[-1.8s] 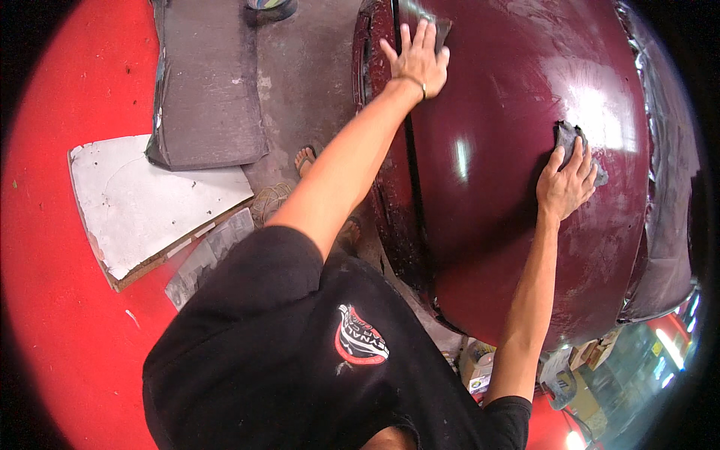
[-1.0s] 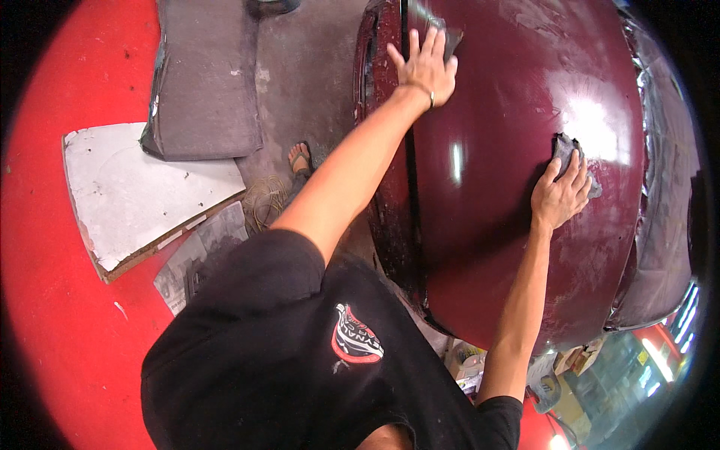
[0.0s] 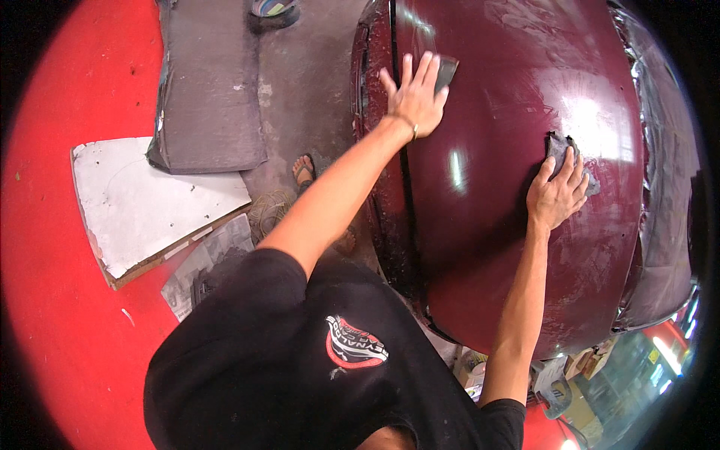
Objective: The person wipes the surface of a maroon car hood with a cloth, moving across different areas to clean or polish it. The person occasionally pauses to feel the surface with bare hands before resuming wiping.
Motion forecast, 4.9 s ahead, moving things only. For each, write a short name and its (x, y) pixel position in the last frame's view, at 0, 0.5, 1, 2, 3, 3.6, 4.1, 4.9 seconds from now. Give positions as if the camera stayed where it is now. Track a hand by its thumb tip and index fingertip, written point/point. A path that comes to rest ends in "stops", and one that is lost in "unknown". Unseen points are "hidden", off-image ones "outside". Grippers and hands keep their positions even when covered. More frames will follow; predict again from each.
gray wiping cloth: (567, 159) (566, 153) (566, 157) (565, 162) (568, 152) (568, 159) (567, 158) (436, 73)
dark sanding block: (444, 72) (435, 41) (415, 35) (410, 73) hidden (412, 81) (419, 60) (314, 90)
left hand: (445, 89)/(434, 57) (435, 57)/(422, 29) (416, 50)/(405, 24) (407, 85)/(408, 53) (436, 56)/(434, 31) (428, 94)/(425, 62) (425, 64)/(417, 36) (307, 84)/(318, 81)
right hand: (551, 159)/(571, 149) (550, 155)/(570, 144) (550, 160)/(569, 148) (552, 164)/(573, 154) (556, 156)/(577, 146) (553, 159)/(575, 150) (553, 158)/(574, 146) (415, 100)/(419, 67)

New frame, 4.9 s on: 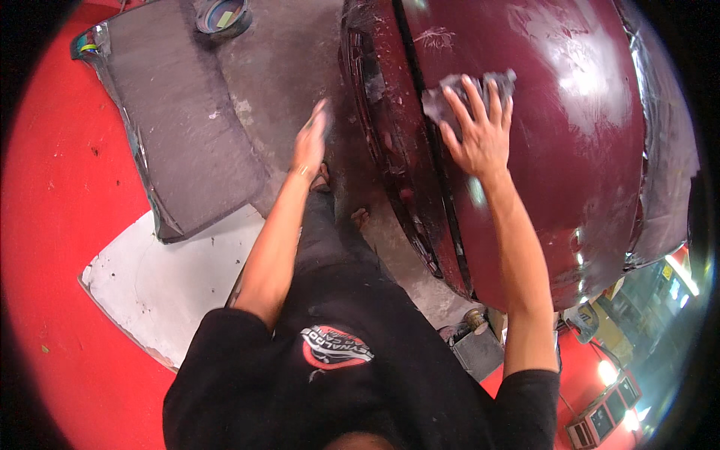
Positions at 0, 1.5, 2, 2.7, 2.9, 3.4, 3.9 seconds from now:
gray wiping cloth: (467, 94) (517, 136) (562, 120) (574, 142) stops
dark sanding block: (325, 117) hidden (381, 88) (425, 60) (428, 55) (427, 49) (426, 64)
left hand: (318, 114)/(324, 104) (303, 307)/(307, 303) (387, 84)/(383, 74) (439, 55)/(416, 48) (441, 54)/(418, 47) (436, 49)/(415, 44) (435, 59)/(416, 54)
right hand: (447, 124)/(448, 90) (498, 155)/(509, 130) (546, 131)/(560, 111) (562, 149)/(579, 132) stops

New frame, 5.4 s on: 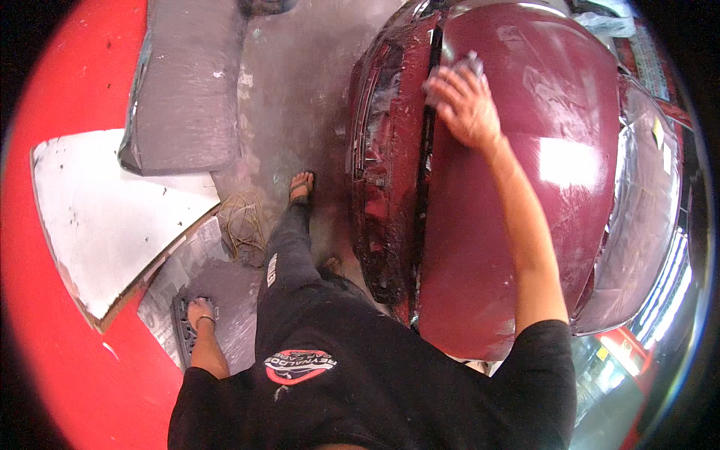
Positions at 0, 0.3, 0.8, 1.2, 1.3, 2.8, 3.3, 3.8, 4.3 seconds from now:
gray wiping cloth: (456, 77) (437, 200) (534, 266) (550, 218) (545, 195) (534, 253) (532, 267) (529, 267) (506, 121)
dark sanding block: hidden hidden hidden hidden hidden (376, 180) (441, 181) (376, 175) (273, 99)
left hand: (201, 295)/(196, 300) (246, 278)/(242, 278) (246, 314)/(241, 312) (209, 317)/(202, 315) (205, 316)/(198, 314) (387, 209)/(386, 188) (449, 211)/(461, 185) (377, 192)/(381, 175) (267, 85)/(264, 86)
right hand: (442, 104)/(434, 81) (427, 229)/(419, 209) (520, 268)/(540, 260) (536, 214)/(555, 208) (525, 190)/(547, 181) (521, 256)/(539, 249) (519, 271)/(535, 262) (512, 260)/(535, 257) (478, 133)/(497, 109)

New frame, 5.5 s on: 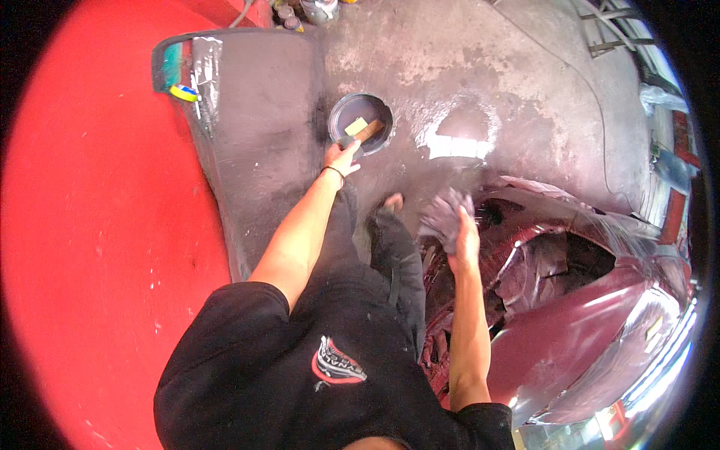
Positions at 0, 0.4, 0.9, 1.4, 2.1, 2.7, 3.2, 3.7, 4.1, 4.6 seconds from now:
gray wiping cloth: (444, 217) (371, 113) (375, 128) (369, 123) (370, 112) (363, 115) (371, 122) (361, 130) (365, 132) (370, 158)
left hand: (354, 140)/(347, 140) (353, 160)/(345, 155) (352, 133)/(350, 130) (356, 116)/(364, 120) (360, 138)/(355, 116) (356, 113)/(358, 111) (359, 124)/(360, 122) (360, 114)/(364, 112) (358, 115)/(357, 115) (355, 162)/(371, 138)
right hand: (463, 208)/(459, 194) (369, 126)/(371, 120) (363, 131)/(369, 122) (363, 122)/(365, 121) (368, 116)/(374, 114) (375, 117)/(365, 118) (368, 114)/(362, 126) (353, 136)/(353, 147) (365, 140)/(373, 135) (359, 169)/(369, 174)

